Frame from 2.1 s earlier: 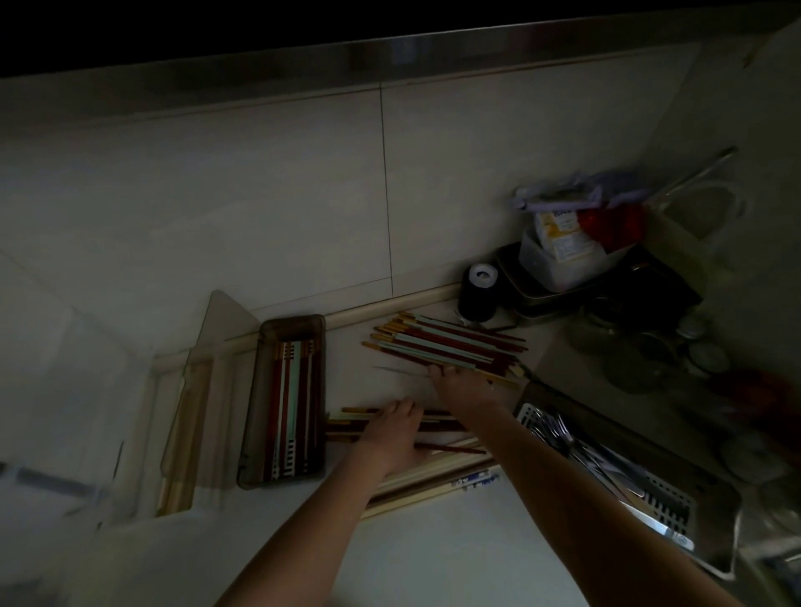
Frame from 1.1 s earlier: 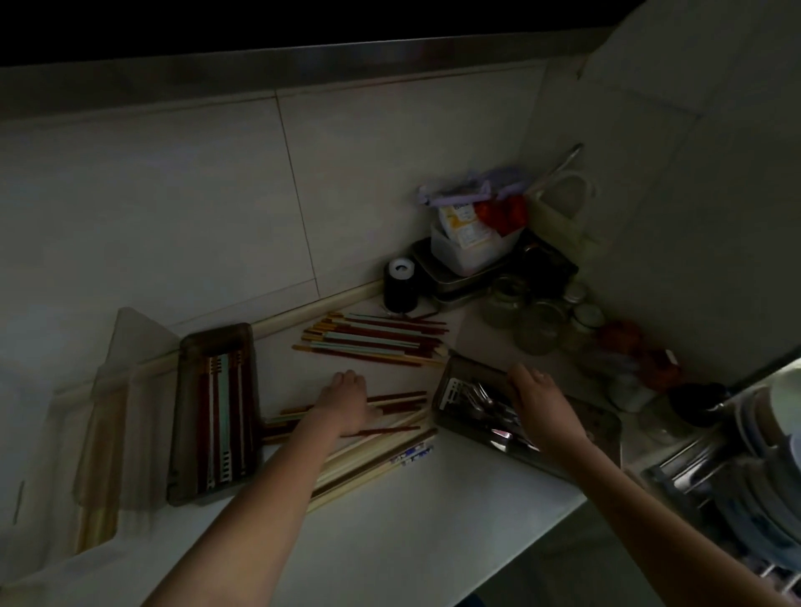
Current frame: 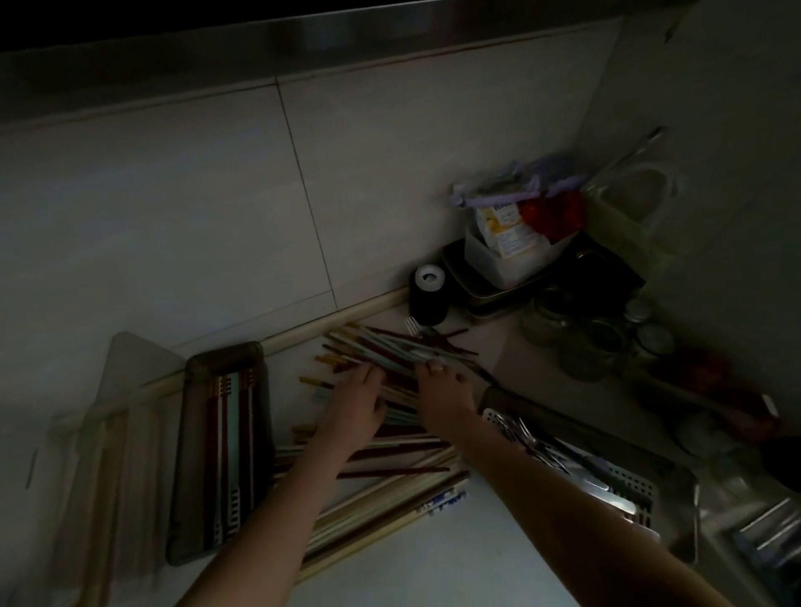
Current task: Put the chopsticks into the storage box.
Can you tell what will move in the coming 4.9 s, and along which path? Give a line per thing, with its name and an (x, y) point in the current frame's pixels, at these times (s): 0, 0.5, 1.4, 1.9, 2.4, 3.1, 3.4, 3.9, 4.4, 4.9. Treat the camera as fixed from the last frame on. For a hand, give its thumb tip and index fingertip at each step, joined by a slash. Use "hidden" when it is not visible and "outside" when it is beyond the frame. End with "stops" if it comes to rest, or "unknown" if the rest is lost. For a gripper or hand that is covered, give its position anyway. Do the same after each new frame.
bunch of red and teal chopsticks: (393, 375) (380, 401) (375, 404) (371, 416) stops
metal fork: (434, 338) (432, 338) (414, 369) (415, 372) (471, 373) hidden hidden hidden hidden hidden
metal fork: hidden (385, 369) (385, 369) (385, 369) (385, 369) (385, 369) (385, 369) (385, 371) (490, 415) (577, 473)
left hand: (383, 395)/(387, 370) (385, 413)/(400, 370) (384, 415)/(394, 372) (376, 417)/(388, 377) (376, 423)/(384, 377) (376, 431)/(390, 384) (380, 409)/(391, 385) (371, 394)/(383, 385) (437, 412)/(430, 410) (478, 433)/(474, 411)
right hand: (424, 401)/(421, 361) (443, 357)/(451, 323) (447, 377)/(442, 368) (442, 382)/(450, 366) (505, 396)/(500, 394) (497, 408)/(481, 395) (434, 380)/(422, 369) (421, 371)/(420, 351) (523, 413)/(526, 410) (590, 462)/(588, 440)

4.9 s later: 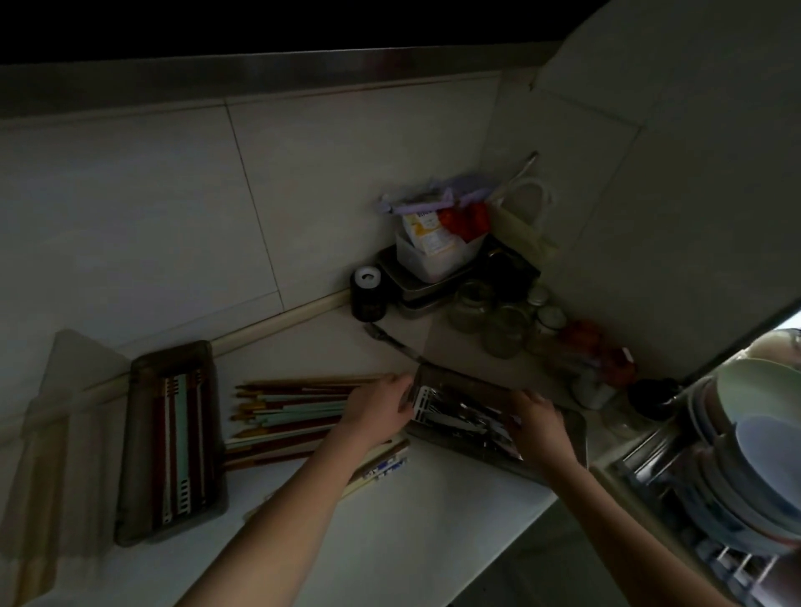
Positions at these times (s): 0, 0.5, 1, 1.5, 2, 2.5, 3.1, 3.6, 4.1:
smoky plastic cutlery box: (494, 422) (494, 422) (494, 422) (494, 422) (494, 422) (496, 420) (494, 422) (497, 417) (516, 386)
metal fork: (403, 348) (397, 342) (386, 350) (408, 344) (480, 416) (469, 417) hidden hidden hidden
left hand: (412, 398)/(409, 383) (379, 393)/(377, 398) (329, 400)/(334, 401) (340, 395)/(348, 398) (415, 414)/(402, 417) (416, 425)/(416, 416) (404, 436)/(415, 410) (408, 443)/(412, 393) (385, 433)/(392, 395)
right hand: (504, 415)/(503, 399) (402, 340)/(398, 335) (389, 350)/(393, 339) (423, 348)/(414, 341) (510, 424)/(499, 412) (485, 428)/(483, 416) (489, 412)/(489, 405) (485, 438)/(472, 421) (495, 400)/(483, 375)

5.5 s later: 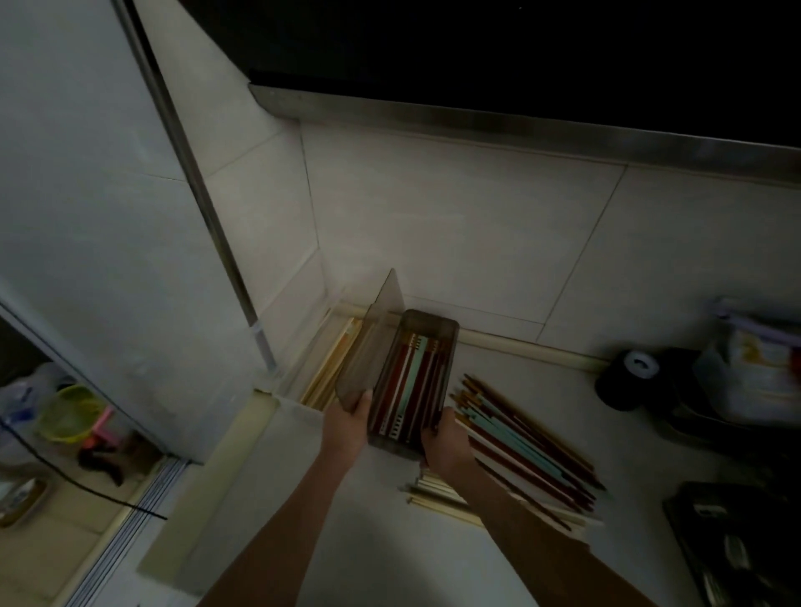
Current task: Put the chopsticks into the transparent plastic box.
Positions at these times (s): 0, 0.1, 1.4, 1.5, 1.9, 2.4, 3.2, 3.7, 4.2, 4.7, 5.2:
smoky plastic chopstick box with hinged lid: (411, 383) (415, 381) (341, 471) (339, 471) (350, 462) (360, 458) stops
red chopstick with gold end: hidden hidden hidden hidden hidden (500, 459) (452, 394) (396, 436) (358, 451) hidden hidden
left hand: (372, 392)/(375, 397) (372, 389)/(374, 393) (266, 433)/(288, 441) (263, 435)/(283, 442) (279, 426)/(295, 433) (291, 416)/(303, 428) (299, 412)/(284, 437) (293, 421)/(261, 421) (320, 433)/(308, 431) (363, 473)/(350, 454) (363, 471)/(359, 451)
right hand: (426, 426)/(432, 419) (426, 426)/(431, 418) (425, 439)/(424, 446) (423, 437)/(420, 442) (461, 434)/(452, 432) (497, 469)/(496, 474) (459, 424)/(438, 386) (400, 433)/(391, 422) (390, 439)/(389, 425) (507, 458)/(509, 457) (492, 457)/(499, 441)

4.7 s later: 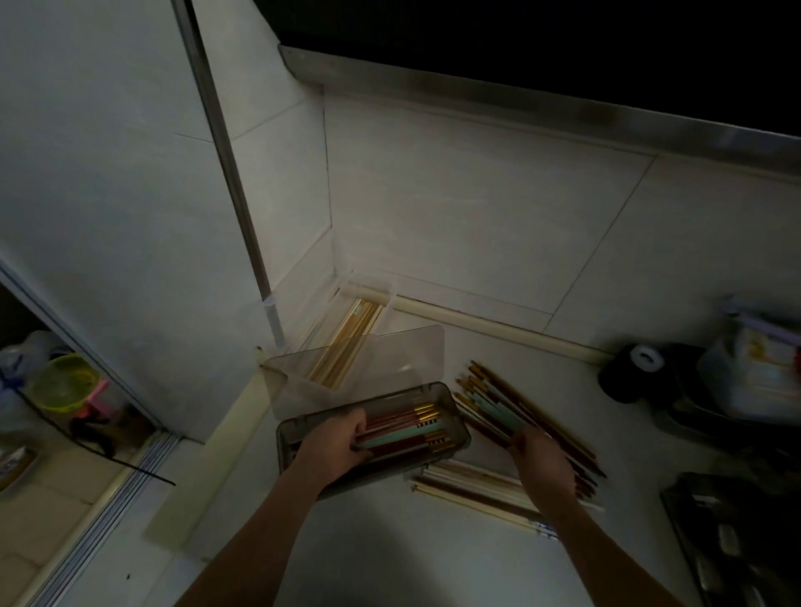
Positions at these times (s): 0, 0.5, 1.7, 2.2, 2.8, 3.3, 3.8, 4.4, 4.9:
red chopstick with gold end: hidden (511, 441) (419, 420) (381, 436) hidden hidden hidden hidden hidden
red chopstick with gold end: hidden hidden hidden hidden hidden hidden (516, 425) (504, 375) (434, 404)
left hand: (370, 451)/(358, 432) (371, 449)/(366, 429) (384, 418)/(386, 427) (370, 454)/(370, 445) (362, 463)/(368, 445) (357, 462)/(370, 444) (355, 461)/(369, 445) (366, 459)/(375, 442) (392, 431)/(400, 421)
right hand: (512, 443)/(514, 442) (498, 441)/(504, 426) (409, 422)/(409, 413) (466, 406)/(463, 402) (520, 427)/(516, 432) (513, 427)/(512, 421) (507, 425)/(510, 422) (503, 384)/(502, 372) (436, 396)/(490, 368)

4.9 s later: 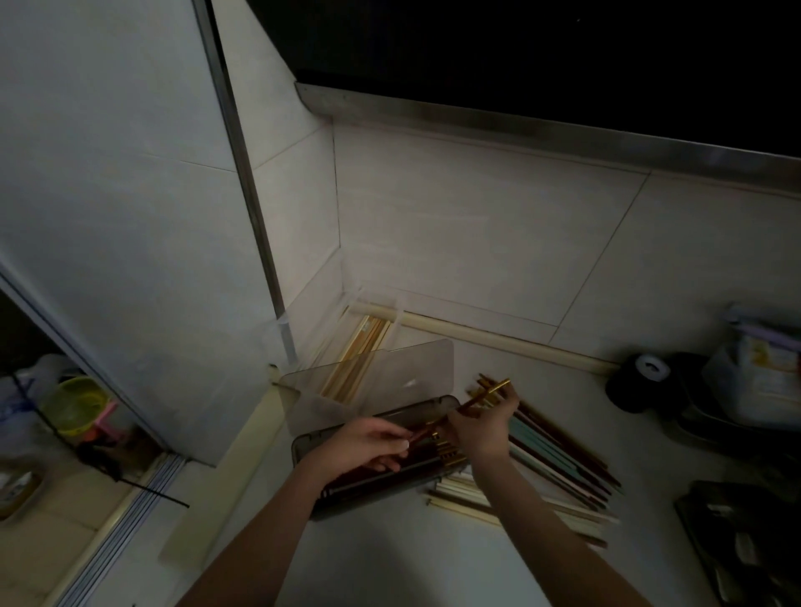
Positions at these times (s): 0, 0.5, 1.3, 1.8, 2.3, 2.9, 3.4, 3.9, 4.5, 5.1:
red chopstick with gold end: (446, 417) (395, 447) hidden hidden hidden hidden hidden hidden hidden hidden
red chopstick with gold end: hidden hidden (541, 422) (540, 420) (494, 372) (428, 421) (386, 444) hidden hidden hidden
left hand: (405, 445)/(412, 434) (375, 473)/(379, 462) (371, 475)/(379, 464) (374, 474)/(382, 464) (446, 425)/(445, 398) (395, 434)/(405, 423) (362, 451)/(375, 441) (365, 452)/(385, 446) (377, 448)/(390, 447) (376, 449)/(388, 447)
right hand: (447, 409)/(499, 380) (444, 427)/(441, 431) (544, 430)/(538, 418) (541, 423)/(539, 429) (493, 381)/(491, 378) (468, 400)/(487, 394) (534, 433)/(533, 426) (521, 442)/(514, 439) (516, 432)/(512, 430) (520, 432)/(512, 427)

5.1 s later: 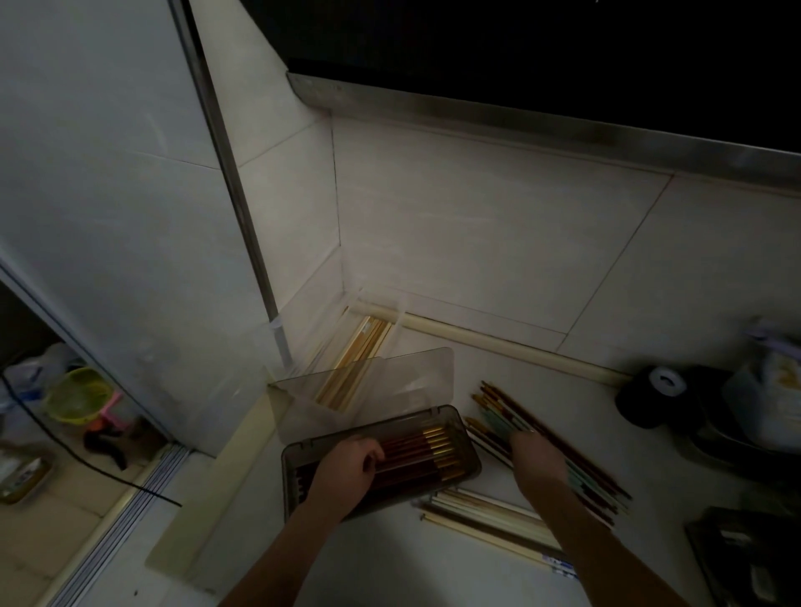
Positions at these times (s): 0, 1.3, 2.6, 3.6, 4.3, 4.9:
red chopstick with gold end: (534, 438) (396, 446) hidden hidden hidden hidden
red chopstick with gold end: hidden hidden (541, 447) (496, 387) (398, 451) hidden
left hand: (370, 458)/(383, 457) (359, 449)/(373, 441) (365, 464)/(375, 460) (399, 430)/(403, 414) (358, 457)/(367, 452) (356, 457)/(363, 453)
right hand: (522, 445)/(514, 439) (458, 416)/(447, 432) (535, 456)/(530, 449) (496, 381)/(548, 353) (452, 434)/(456, 436) (518, 432)/(516, 419)

